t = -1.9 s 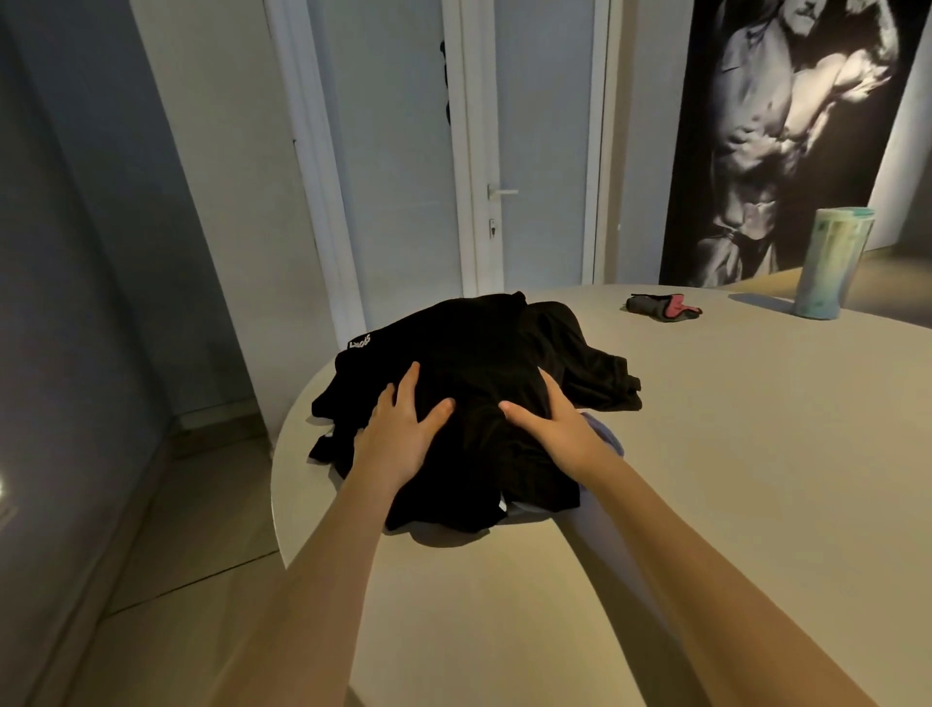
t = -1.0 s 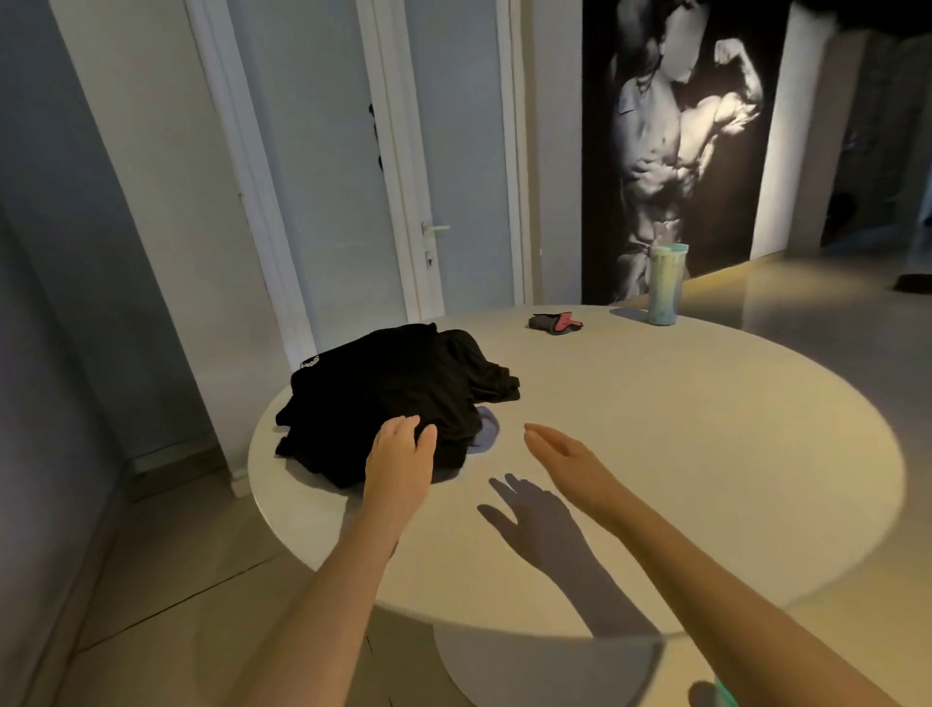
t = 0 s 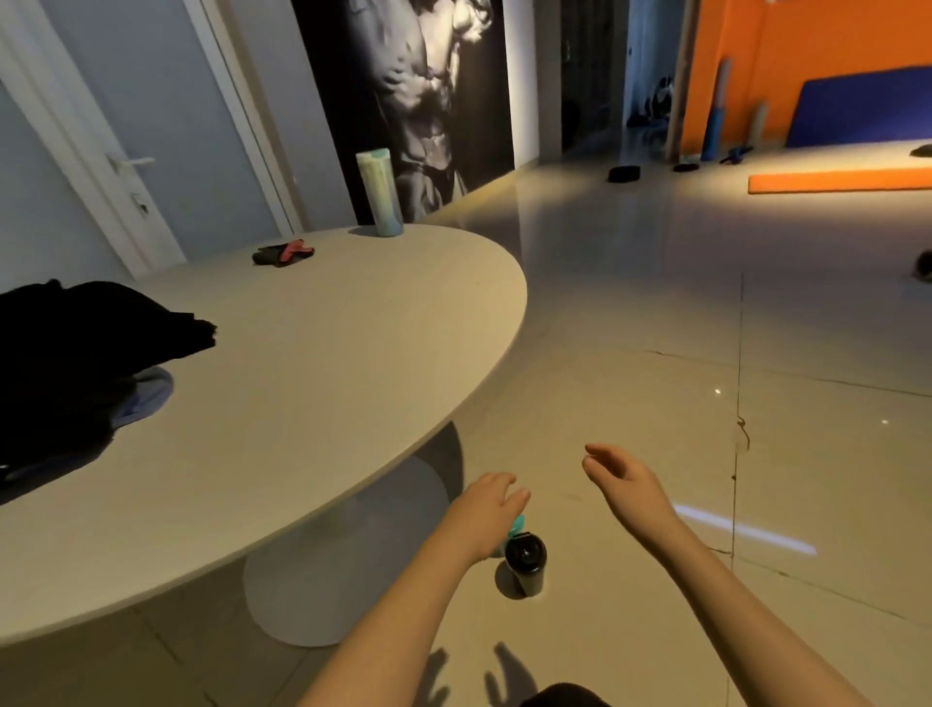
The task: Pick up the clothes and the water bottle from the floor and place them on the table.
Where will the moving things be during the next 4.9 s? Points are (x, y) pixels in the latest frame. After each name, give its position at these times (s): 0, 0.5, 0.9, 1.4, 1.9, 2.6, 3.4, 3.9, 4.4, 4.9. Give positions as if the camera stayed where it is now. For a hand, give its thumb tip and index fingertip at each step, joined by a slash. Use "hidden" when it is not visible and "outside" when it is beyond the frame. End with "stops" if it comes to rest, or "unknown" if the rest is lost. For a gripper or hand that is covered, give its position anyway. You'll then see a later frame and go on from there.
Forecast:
clear shaker bottle with teal and pink lid: (514, 528) (514, 528) (514, 528) (507, 522) (498, 530) (510, 552) (575, 476) (419, 319) (268, 348) (231, 335)
black shaker bottle: (526, 563) (526, 563) (525, 558) (516, 564) (533, 560) (548, 558) (659, 485) (514, 330) (338, 355) (293, 340)
left hand: (526, 484)/(515, 470) (519, 511)/(508, 499) (511, 525)/(505, 511) (505, 531)/(503, 489) (511, 542)/(492, 514) (526, 547)/(502, 522) (610, 446)/(547, 403) (422, 236)/(368, 228) (269, 291)/(218, 283) (238, 307)/(206, 250)
right hand: (584, 461)/(581, 448) (564, 517)/(566, 505) (531, 548)/(537, 529) (515, 574)/(528, 525) (528, 567)/(543, 525) (540, 562)/(564, 522) (639, 463)/(682, 402) (471, 287)/(523, 212) (281, 337)/(330, 268) (250, 348)/(288, 263)

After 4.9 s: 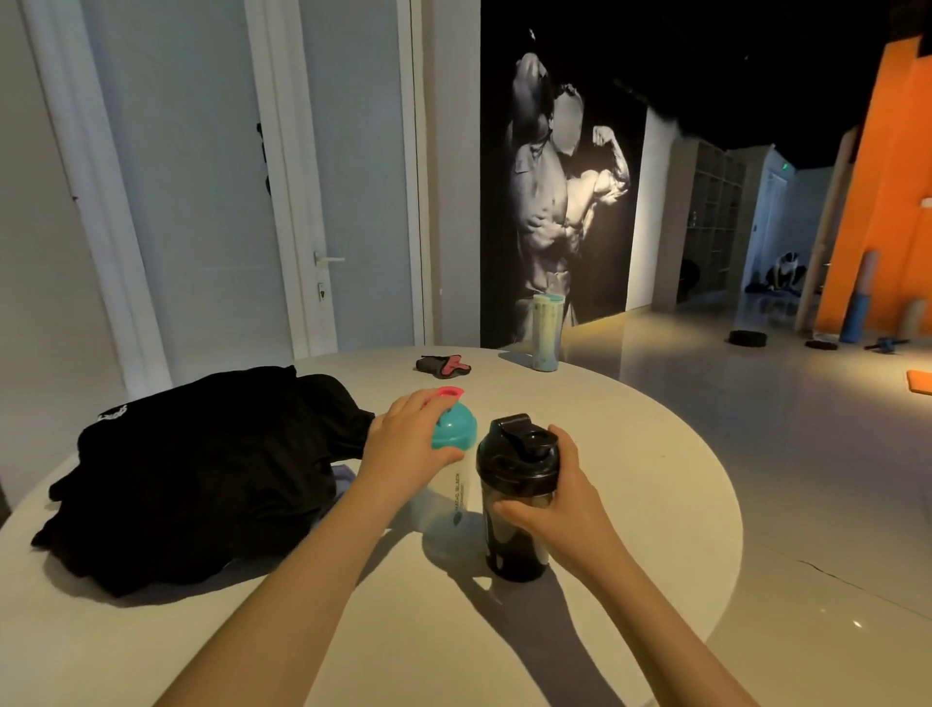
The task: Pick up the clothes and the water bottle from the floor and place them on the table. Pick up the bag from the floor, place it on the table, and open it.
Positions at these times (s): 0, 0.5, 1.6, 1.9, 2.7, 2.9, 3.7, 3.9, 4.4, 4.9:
clear shaker bottle with teal and pink lid: (441, 466) (406, 417) (402, 383) (400, 393) stops
black shaker bottle: (517, 499) (456, 442) (431, 412) stops
left hand: (464, 445)/(452, 385) (410, 379)/(413, 351) (409, 345)/(397, 328) (422, 363)/(416, 350) outside outside outside outside outside outside
right hand: (489, 504)/(537, 422) (434, 445)/(468, 380) (419, 428)/(447, 358) (472, 436)/(479, 398) outside outside outside outside outside outside

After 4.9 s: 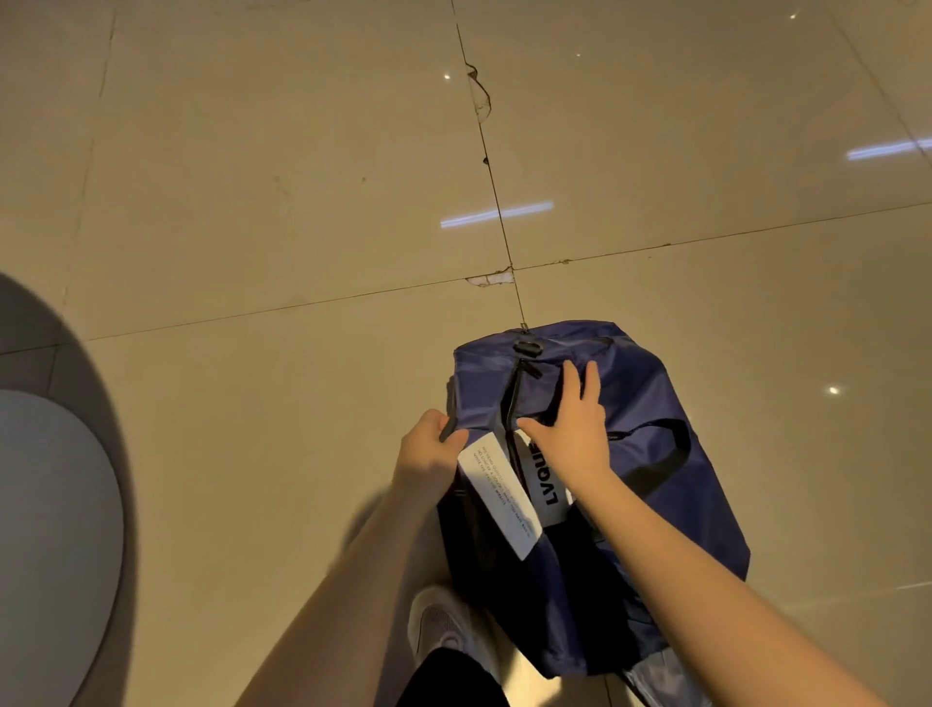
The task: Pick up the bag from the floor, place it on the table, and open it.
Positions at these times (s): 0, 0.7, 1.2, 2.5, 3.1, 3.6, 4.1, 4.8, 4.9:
navy blue duffel bag: (597, 496) (493, 498) (523, 552) hidden hidden hidden hidden hidden hidden
left hand: (458, 432)/(449, 444) (538, 413)/(505, 442) (452, 391)/(461, 417) unknown
right hand: (526, 419)/(566, 366) (531, 380)/(538, 390) (520, 578)/(555, 482) unknown

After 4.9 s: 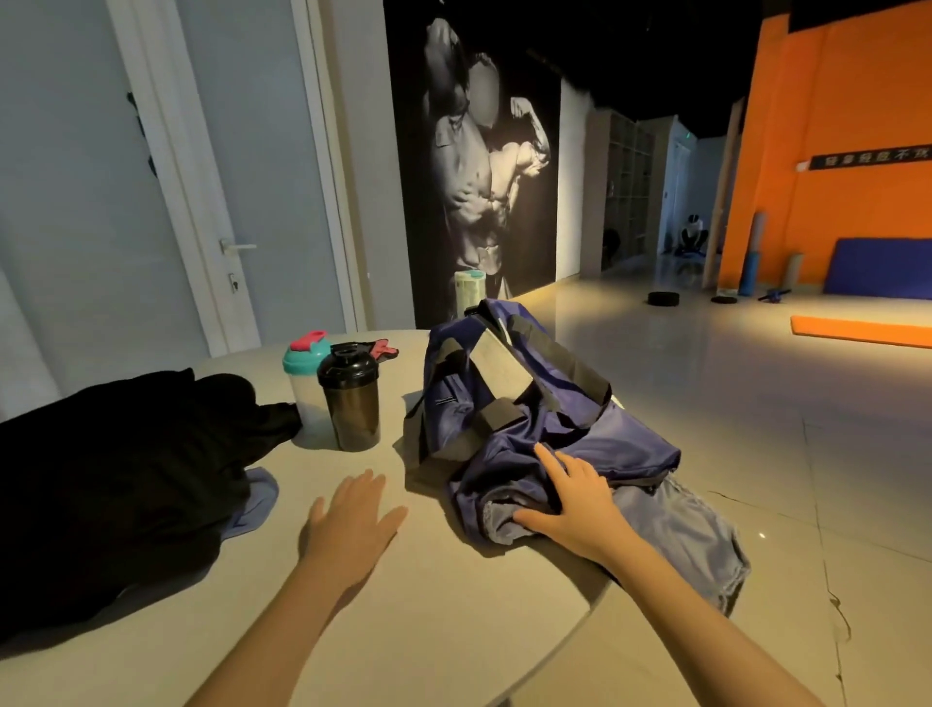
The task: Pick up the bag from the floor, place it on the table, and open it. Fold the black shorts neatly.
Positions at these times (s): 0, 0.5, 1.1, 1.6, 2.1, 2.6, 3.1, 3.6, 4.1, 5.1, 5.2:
black shorts: (124, 478) (124, 478) (124, 478) (124, 478) (124, 478) (101, 500) (87, 499) (169, 528) (247, 555) (369, 580) (362, 585)
navy blue duffel bag: (542, 430) (509, 407) (487, 388) stops
left hand: (399, 499)/(381, 467) (358, 522)/(343, 493) (355, 524)/(342, 492) (192, 589)/(197, 540) (53, 631)/(17, 559) (3, 641)/outside outside (135, 636)/(129, 608) (188, 660)/(187, 597) (323, 516)/(329, 492) (323, 512)/(325, 494)
right hand: (513, 509)/(534, 437) (474, 472)/(508, 424) (442, 463)/(462, 425) (327, 533)/(339, 506) (121, 586)/(107, 508) (144, 584)/(128, 536) (153, 494)/(146, 478) (285, 544)/(279, 527) (273, 503)/(280, 504) (450, 496)/(464, 502) (448, 496)/(465, 503)

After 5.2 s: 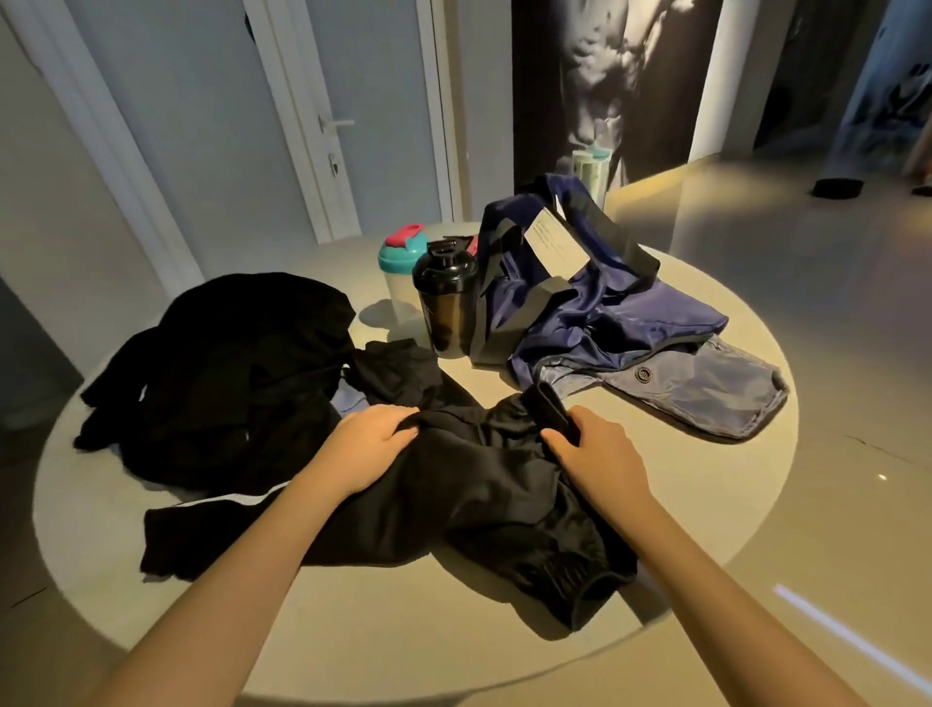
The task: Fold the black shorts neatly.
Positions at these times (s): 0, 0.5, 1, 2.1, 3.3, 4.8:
black shorts: (451, 488) (489, 542) (519, 472) (456, 398) (460, 412) (463, 463)
left hand: (416, 420)/(418, 401) (419, 465)/(415, 469) (402, 416)/(362, 435) (393, 346)/(382, 358) (377, 484)/(377, 479) (352, 412)/(345, 397)
right hand: (546, 425)/(565, 434) (605, 432)/(615, 447) (654, 362)/(672, 384) (578, 379)/(585, 379) (557, 502)/(579, 464) (587, 360)/(589, 359)

